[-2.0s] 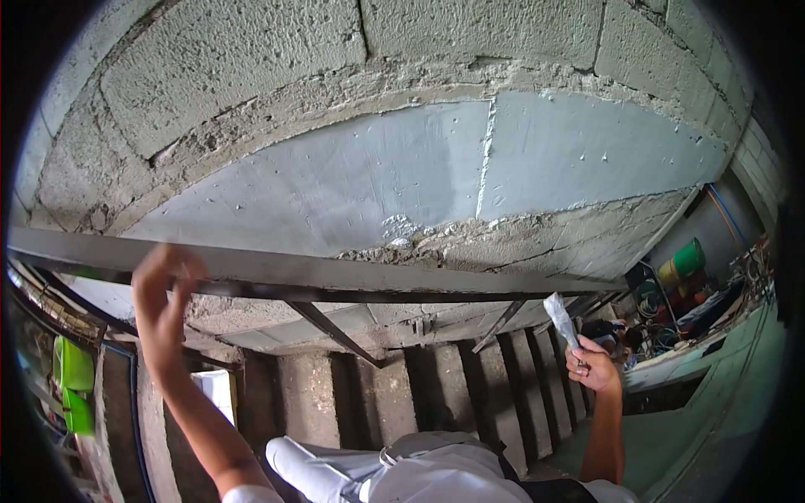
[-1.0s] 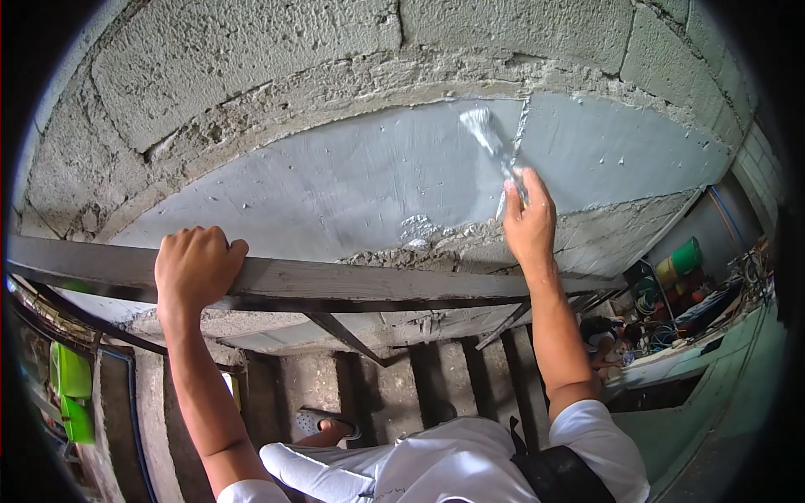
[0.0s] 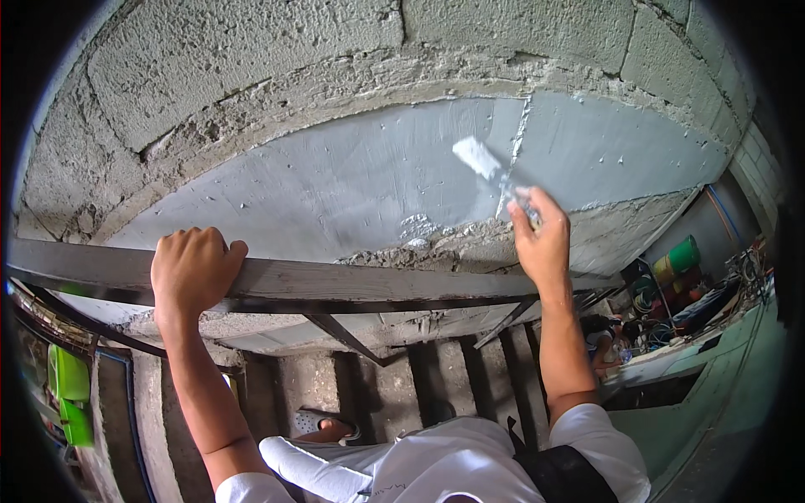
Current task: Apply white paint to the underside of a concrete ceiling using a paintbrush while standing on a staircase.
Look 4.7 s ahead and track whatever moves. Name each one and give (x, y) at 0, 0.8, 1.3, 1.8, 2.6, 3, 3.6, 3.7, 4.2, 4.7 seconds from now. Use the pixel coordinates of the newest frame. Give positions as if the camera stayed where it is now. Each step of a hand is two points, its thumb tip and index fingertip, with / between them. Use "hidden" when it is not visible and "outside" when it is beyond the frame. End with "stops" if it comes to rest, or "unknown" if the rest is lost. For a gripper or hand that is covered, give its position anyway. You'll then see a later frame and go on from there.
paint-covered paintbrush: (496, 176) (467, 184) (476, 221) (491, 236) (500, 187) (501, 204) (512, 213) (512, 197) (521, 198) (508, 220)
left hand: (229, 243)/(209, 261) (231, 247)/(212, 261) (231, 242)/(210, 257) (226, 243)/(208, 257) (208, 258)/(210, 251) (225, 247)/(206, 256) (218, 250)/(207, 251) stops
right hand: (515, 199)/(520, 193) (488, 209)/(494, 200) (492, 237)/(496, 235) (503, 248)/(511, 247) (508, 220)/(517, 221) (510, 233)/(516, 232) (521, 231)/(526, 229) (522, 221)/(529, 220) (530, 228)/(537, 225) (520, 241)/(526, 238)

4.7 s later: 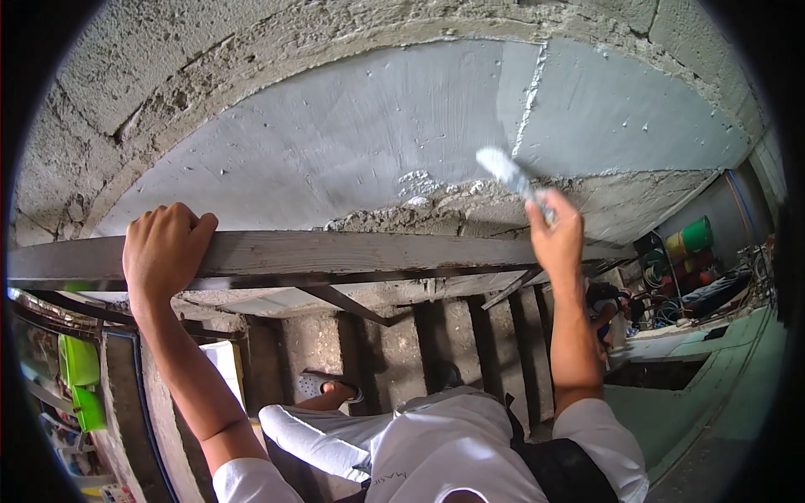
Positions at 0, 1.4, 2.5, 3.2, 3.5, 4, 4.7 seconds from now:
paint-covered paintbrush: (517, 181) (524, 179) (542, 102) (530, 146) (547, 95) (545, 131) (569, 83)
right hand: (530, 204)/(536, 202) (537, 197)/(543, 191) (556, 138)/(562, 133) (551, 165)/(559, 161) (562, 135)/(573, 136) (568, 150)/(577, 144) (584, 118)/(593, 116)

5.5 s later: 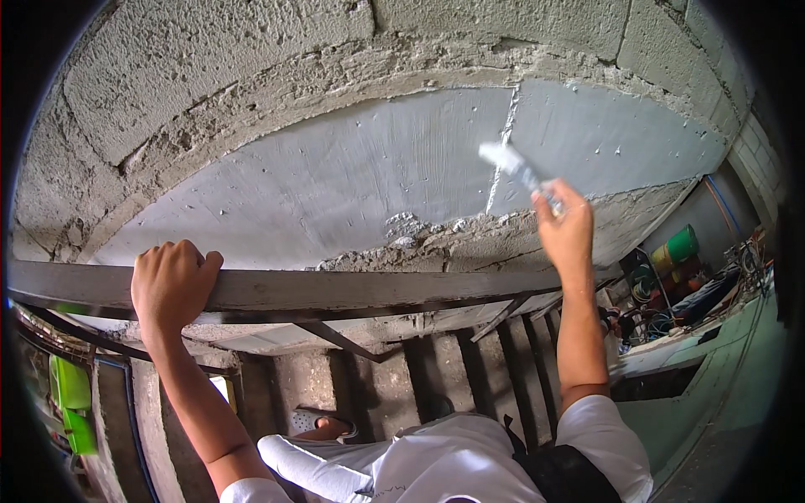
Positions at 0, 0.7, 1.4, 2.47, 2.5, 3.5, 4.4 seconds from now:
paint-covered paintbrush: (523, 174) (526, 166) (533, 164) (520, 173) (524, 161) (483, 144) (474, 188)
right hand: (534, 195)/(543, 191) (542, 190)/(552, 185) (546, 189)/(556, 184) (529, 208)/(535, 208) (534, 194)/(539, 194) (497, 178)/(504, 171) (491, 204)/(500, 197)

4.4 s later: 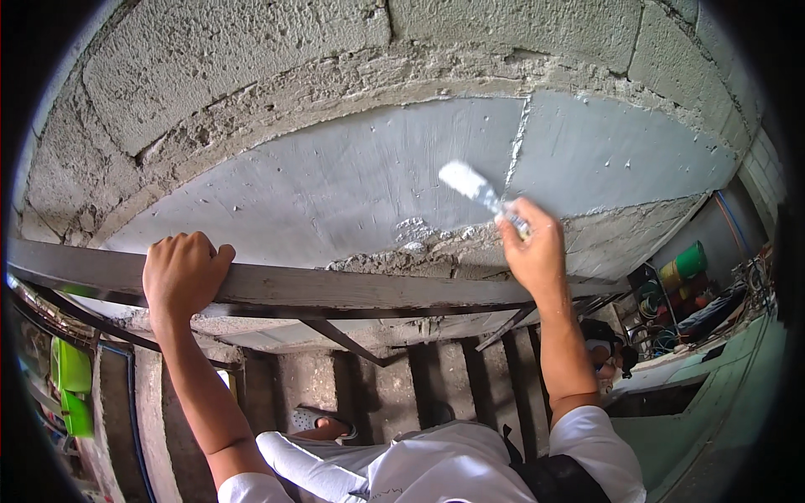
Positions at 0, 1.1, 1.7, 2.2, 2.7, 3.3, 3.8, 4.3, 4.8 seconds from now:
paint-covered paintbrush: (485, 196) (509, 218) (508, 245) (522, 228) (537, 198) (551, 162) (547, 169) (529, 207) (539, 202)
right hand: (502, 213)/(511, 207) (522, 232)/(531, 233) (519, 259)/(527, 260) (528, 254)/(534, 254) (546, 226)/(551, 225) (556, 200)/(565, 202) (552, 202)/(559, 207) (534, 235)/(543, 235) (542, 236)/(552, 224)

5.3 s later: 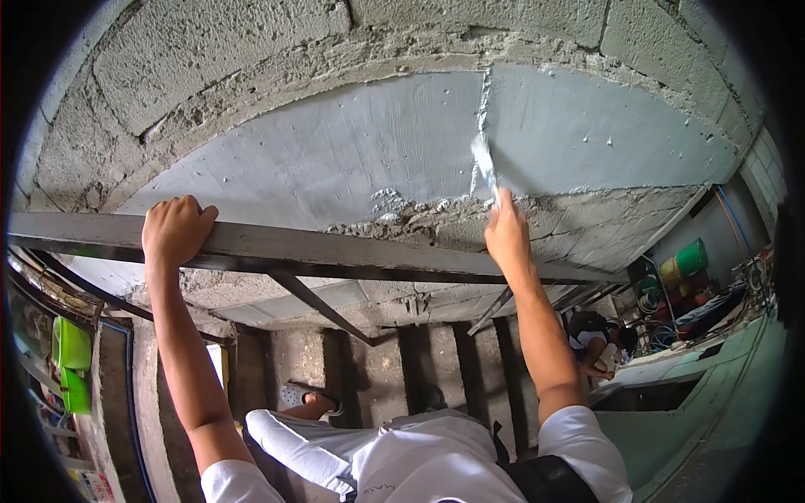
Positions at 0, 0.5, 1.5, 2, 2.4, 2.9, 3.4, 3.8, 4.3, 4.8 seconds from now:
paint-covered paintbrush: (488, 170) (495, 135) (501, 172) (502, 214) (386, 236) (296, 365) (215, 365) (201, 357) (298, 344) (289, 353)
paint tray: (216, 367) (216, 367) (216, 367) (216, 367) (216, 367) (216, 367) (216, 367) (216, 367) (173, 395) (200, 409)
left hand: (205, 209)/(189, 221) (207, 211)/(191, 224) (202, 210)/(185, 222) (209, 214)/(192, 228) (197, 275)/(202, 262) (219, 405)/(225, 404) (244, 396)/(255, 410) (230, 427)/(234, 428) (240, 420)/(236, 418) (273, 420)/(261, 415)
right hand: (496, 209)/(502, 198) (505, 179)/(508, 161) (509, 209)/(512, 198) (511, 242)/(501, 239) (404, 278)/(409, 280) (312, 369)/(312, 360) (215, 358)/(219, 354) (207, 352)/(212, 353) (306, 337)/(308, 341) (302, 359)/(303, 358)

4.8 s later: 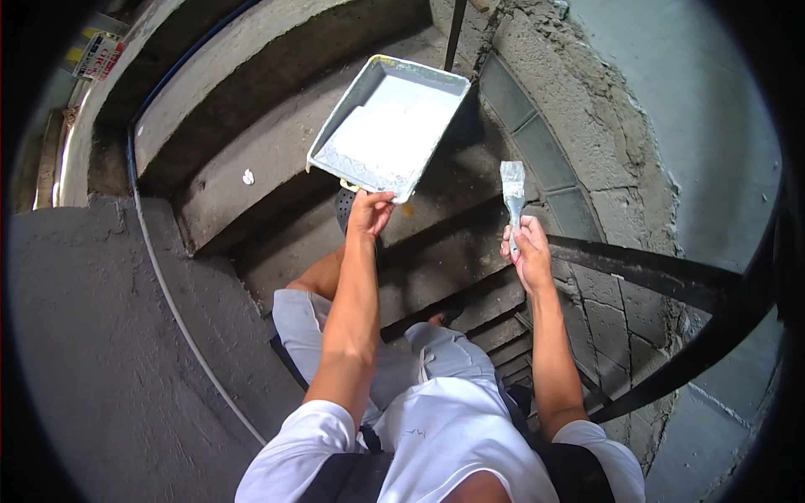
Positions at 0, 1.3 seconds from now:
paint-covered paintbrush: (513, 202) (572, 301)
paint tray: (389, 128) (486, 306)
left hand: (389, 194)/(381, 169) (456, 389)/(444, 311)
right hand: (516, 228)/(514, 224) (537, 333)/(528, 320)

